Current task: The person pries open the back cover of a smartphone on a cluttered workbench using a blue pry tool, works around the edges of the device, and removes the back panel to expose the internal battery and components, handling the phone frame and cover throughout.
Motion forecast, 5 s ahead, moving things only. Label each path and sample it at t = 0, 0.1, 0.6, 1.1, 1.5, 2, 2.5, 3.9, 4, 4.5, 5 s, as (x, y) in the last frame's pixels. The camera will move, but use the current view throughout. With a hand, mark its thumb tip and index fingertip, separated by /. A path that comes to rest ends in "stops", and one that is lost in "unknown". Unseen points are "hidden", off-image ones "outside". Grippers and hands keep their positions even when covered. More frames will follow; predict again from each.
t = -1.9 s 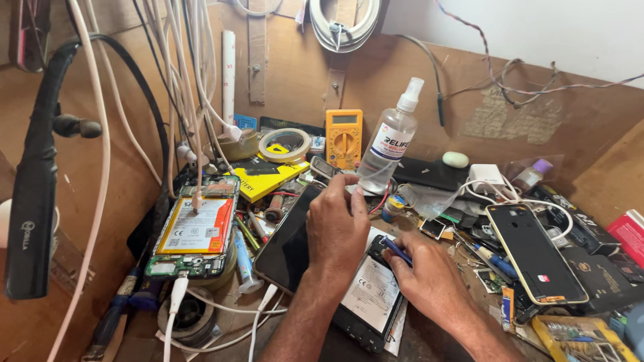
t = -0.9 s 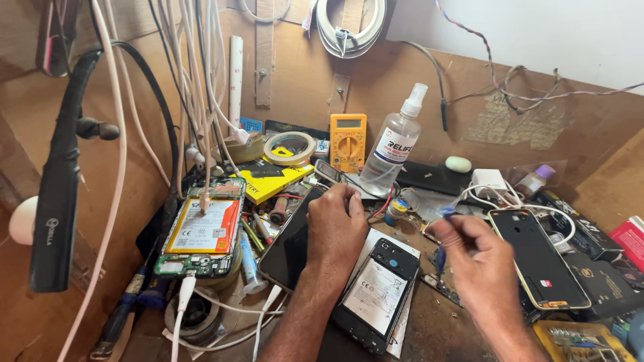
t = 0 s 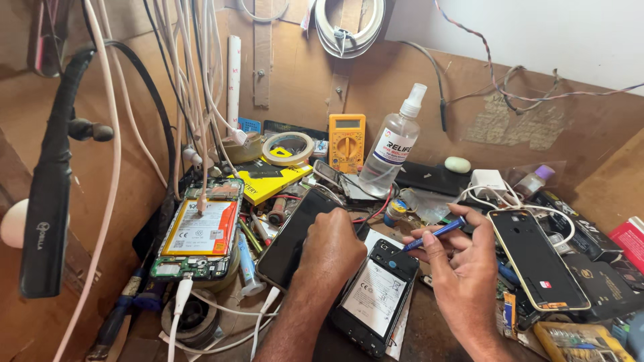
blue screwdriver-style pry tool: (430, 236) (428, 237) (419, 232) (405, 229) (405, 229) (394, 224) (395, 225) (395, 223) stops
left hand: (350, 241)/(346, 238) (352, 242)/(349, 239) (355, 250)/(354, 244) (356, 246)/(351, 242) (357, 247)/(350, 242) (360, 247)/(349, 240) (360, 246)/(349, 242) (356, 253)/(350, 243) (355, 252)/(350, 243) (356, 251)/(349, 240) (360, 253)/(350, 239)
right hand: (428, 236)/(450, 207) (428, 237)/(450, 209) (416, 231)/(440, 200) (400, 231)/(420, 200) (398, 232)/(419, 201) (380, 236)/(401, 190) (384, 239)/(403, 193) (388, 226)/(398, 192) (385, 221)/(397, 204) (387, 228)/(401, 223) (382, 229)/(394, 218)

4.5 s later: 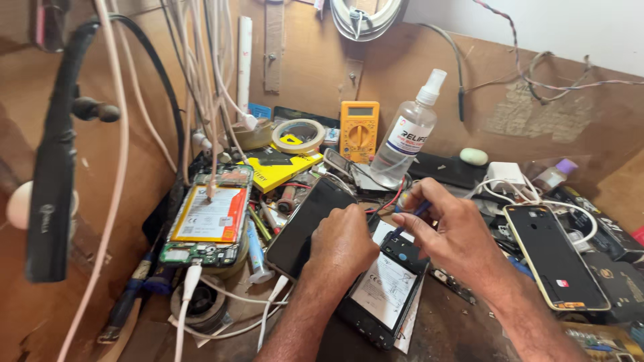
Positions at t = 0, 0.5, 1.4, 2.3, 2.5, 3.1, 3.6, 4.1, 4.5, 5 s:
blue screwdriver-style pry tool: (412, 217) (411, 217) (418, 218) (442, 231) (423, 245) (419, 248) (450, 231) (433, 231) stops
left hand: (365, 241)/(358, 231) (369, 244)/(359, 230) (385, 272)/(359, 241) stops
right hand: (397, 220)/(412, 215) (392, 221)/(405, 210) (403, 220)/(413, 197) (426, 230)/(425, 229) (403, 249)/(410, 247) (395, 251)/(411, 253) (436, 228)/(438, 224) (433, 229)/(447, 203) (438, 227)/(453, 204) (434, 230)/(449, 208)

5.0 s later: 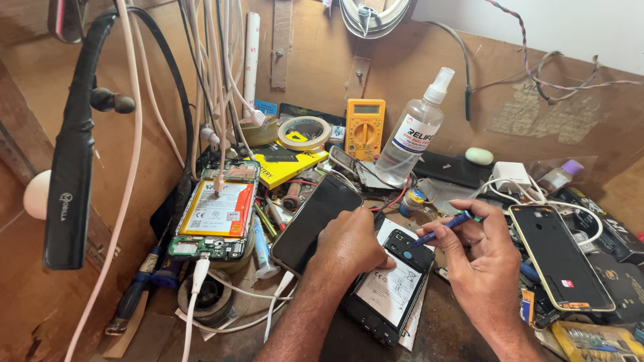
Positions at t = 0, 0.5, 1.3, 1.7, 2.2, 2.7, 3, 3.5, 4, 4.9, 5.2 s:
blue screwdriver-style pry tool: (439, 230) (431, 224) (430, 218) (432, 218) (431, 218) (432, 219) (432, 217) (433, 218) (432, 217) (441, 287) (439, 285)
left hand: (390, 271)/(365, 239) (389, 269)/(364, 235) (391, 269)/(366, 234) (389, 269)/(365, 238) (390, 269)/(366, 236) (389, 269)/(366, 235) (390, 270)/(365, 233) (389, 269)/(366, 235) (390, 268)/(366, 231) (388, 262)/(368, 235) (401, 278)/(370, 246)
right hand: (439, 229)/(454, 206) (418, 230)/(427, 213) (408, 224)/(429, 209) (415, 225)/(424, 206) (411, 222)/(428, 210) (411, 223)/(433, 209) (412, 225)/(430, 212) (411, 223)/(436, 211) (410, 220)/(424, 202) (414, 278)/(437, 295) (411, 276)/(426, 290)

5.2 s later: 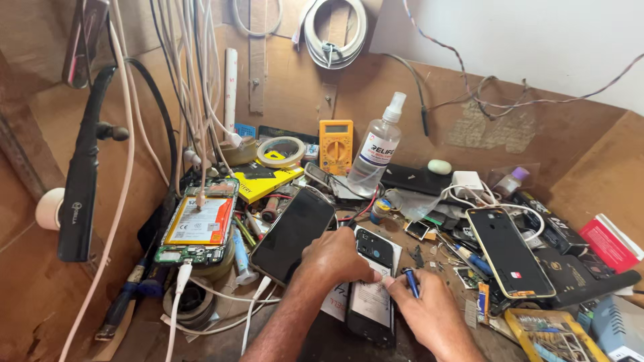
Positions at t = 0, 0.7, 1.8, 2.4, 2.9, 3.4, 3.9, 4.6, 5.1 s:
black smartphone with exposed white battery: (371, 287) (392, 258) (401, 262) (403, 262) (404, 262) (405, 262) (402, 262) (405, 256) (406, 256)
blue screwdriver-style pry tool: (414, 287) (431, 276) (436, 239) (442, 238) stops
left hand: (377, 282)/(348, 253) (381, 214)/(371, 233) (378, 213)/(373, 223) (382, 212)/(375, 222) (381, 213)/(373, 221) (382, 213)/(375, 222) (383, 211)/(375, 221) (381, 212)/(368, 217) (382, 212)/(366, 218)
right hand: (387, 280)/(403, 292) (404, 270)/(398, 275) (403, 238)/(403, 247) (405, 239)/(407, 250) stops

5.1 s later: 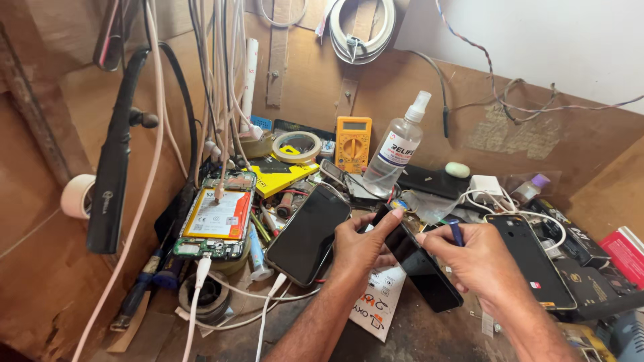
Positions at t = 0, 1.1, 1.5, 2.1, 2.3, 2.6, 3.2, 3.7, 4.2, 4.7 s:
black smartphone with exposed white battery: (419, 259) (418, 260) (418, 260) (418, 259) (417, 259) (414, 258) (408, 254) (395, 263) (391, 265) (400, 278)
blue screwdriver-style pry tool: (459, 239) (460, 239) (460, 239) (459, 238) (459, 240) (478, 265) (457, 286) (444, 289) (425, 271) (463, 244)
left hand: (396, 213)/(378, 218) (396, 213)/(380, 218) (397, 212)/(380, 218) (396, 212)/(380, 218) (394, 213)/(378, 217) (391, 212)/(384, 213) (378, 207)/(396, 196) (379, 196)/(390, 200) (356, 203)/(393, 195) (383, 208)/(422, 202)
right hand: (423, 238)/(423, 251) (425, 238)/(423, 250) (424, 237)/(424, 250) (423, 237)/(424, 249) (423, 238)/(424, 253) (436, 243)/(437, 262) (405, 288)/(418, 252) (399, 291)/(404, 269) (379, 281)/(428, 254) (422, 237)/(429, 230)

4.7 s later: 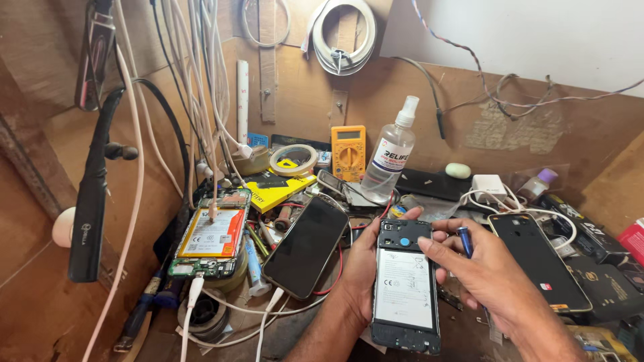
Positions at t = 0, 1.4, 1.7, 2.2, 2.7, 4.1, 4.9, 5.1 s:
black smartphone with exposed white battery: (406, 286) (415, 299) (409, 298) (412, 300) (414, 297) (413, 287) stops
blue screwdriver-style pry tool: (468, 247) (458, 257) (451, 256) (450, 258) (456, 255) hidden (465, 289) (465, 291)
left hand: (385, 214)/(423, 207) (394, 230)/(436, 229) (388, 229)/(429, 228) (390, 232)/(432, 231) (395, 228)/(435, 223) (376, 223)/(411, 212) stops
right hand: (424, 242)/(433, 235) (407, 257)/(437, 265) (400, 255)/(431, 264) (400, 252)/(433, 268) (411, 239)/(427, 257) (458, 241)/(439, 267) (438, 278)/(436, 292) (439, 279)/(432, 288)

